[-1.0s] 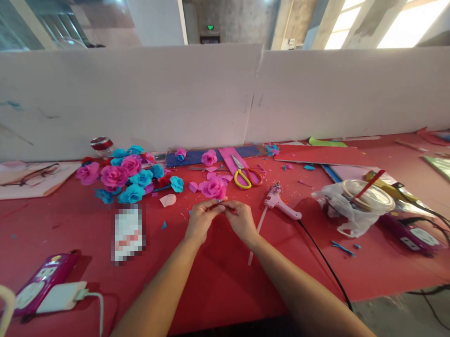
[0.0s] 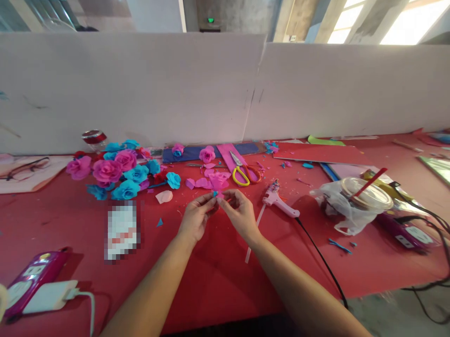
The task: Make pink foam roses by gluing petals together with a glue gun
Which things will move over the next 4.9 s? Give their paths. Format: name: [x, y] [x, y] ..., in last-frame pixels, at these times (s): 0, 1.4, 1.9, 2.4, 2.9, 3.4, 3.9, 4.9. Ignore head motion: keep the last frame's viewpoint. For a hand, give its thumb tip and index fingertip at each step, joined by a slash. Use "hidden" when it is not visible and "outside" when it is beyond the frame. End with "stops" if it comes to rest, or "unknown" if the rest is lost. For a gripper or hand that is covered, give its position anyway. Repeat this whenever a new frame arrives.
pink foam rose on a stem: [218, 183] [216, 187] [221, 186] [210, 183] [221, 190] [227, 201] [222, 200] [223, 199]
pink hot glue gun: [274, 198] [274, 198] [274, 198] [274, 198] [274, 198] [299, 206] [246, 220] [243, 216]
left hand: [218, 200]/[215, 195] [221, 201]/[221, 200] [222, 203]/[218, 200] [212, 197]/[208, 194] [214, 200]/[214, 200] [217, 211]/[218, 209] [216, 213]/[217, 213] [217, 213]/[218, 213]
right hand: [221, 199]/[221, 197] [222, 199]/[221, 201] [225, 199]/[223, 199] [249, 199]/[242, 193] [288, 213]/[287, 204] [283, 213]/[282, 211] [243, 228]/[245, 234] [239, 224]/[250, 235]

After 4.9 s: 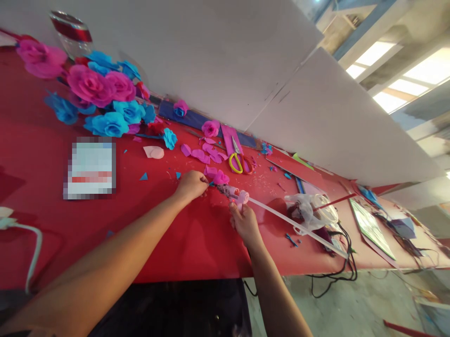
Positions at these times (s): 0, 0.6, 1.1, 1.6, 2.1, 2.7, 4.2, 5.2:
pink foam rose on a stem: [218, 177] [218, 177] [218, 177] [220, 162] [230, 149] [236, 161] [231, 168] [213, 163]
pink hot glue gun: [238, 197] [238, 197] [237, 198] [264, 190] stops
left hand: [207, 187]/[209, 188] [207, 186]/[209, 188] [208, 187]/[209, 189] [209, 175]/[209, 176] [220, 166]/[217, 168] [223, 172]/[222, 172] [232, 177]/[232, 167] [222, 176]/[223, 169]
right hand: [230, 203]/[234, 214] [229, 203]/[233, 217] [228, 202]/[232, 219] [265, 196]/[268, 191] [225, 165]/[221, 163] [228, 168]/[224, 169] [226, 176]/[222, 164] [216, 174]/[212, 173]

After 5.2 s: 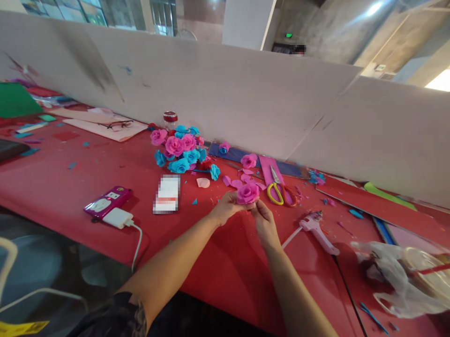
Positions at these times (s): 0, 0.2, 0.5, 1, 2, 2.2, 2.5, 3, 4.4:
pink foam rose on a stem: [247, 194] [252, 194] [251, 190] [258, 189] [259, 201] [259, 201] [256, 188] [262, 194] [262, 188]
right hand: [250, 205]/[247, 203] [252, 204]/[249, 204] [254, 202]/[253, 206] [256, 202]/[255, 204] [258, 207]/[252, 213] [258, 206]/[250, 210] [255, 202]/[256, 197] [257, 203]/[253, 204] [257, 201]/[255, 201]

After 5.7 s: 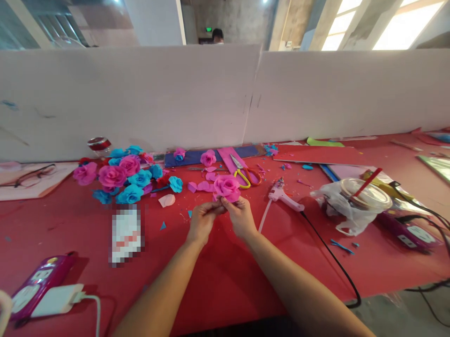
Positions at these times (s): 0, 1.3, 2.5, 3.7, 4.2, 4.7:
pink foam rose on a stem: [226, 188] [222, 202] [224, 180] [204, 193] [211, 195] [217, 196]
left hand: [225, 207]/[227, 205] [212, 209]/[218, 216] [223, 206]/[222, 209] [212, 200]/[210, 203] unknown
right hand: [221, 198]/[217, 201] [219, 205]/[220, 218] [224, 195]/[222, 196] [210, 207]/[209, 210] [221, 203]/[219, 208] [222, 202]/[219, 207]

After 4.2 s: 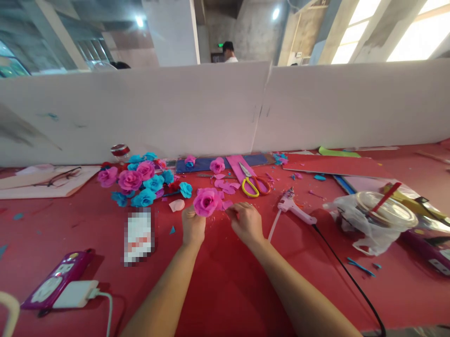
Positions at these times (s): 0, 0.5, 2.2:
right hand: [229, 210]/[227, 215] [230, 209]/[227, 213] [236, 203]/[233, 205]

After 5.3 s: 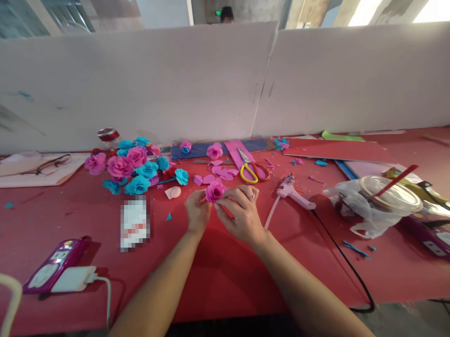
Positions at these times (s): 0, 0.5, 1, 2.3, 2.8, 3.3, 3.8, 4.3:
right hand: [219, 205]/[216, 204] [220, 204]/[216, 203] [229, 203]/[221, 199] [230, 195]/[227, 194] [235, 190]/[234, 195] [232, 192]/[231, 196] [230, 194]/[227, 197] [229, 196]/[227, 199]

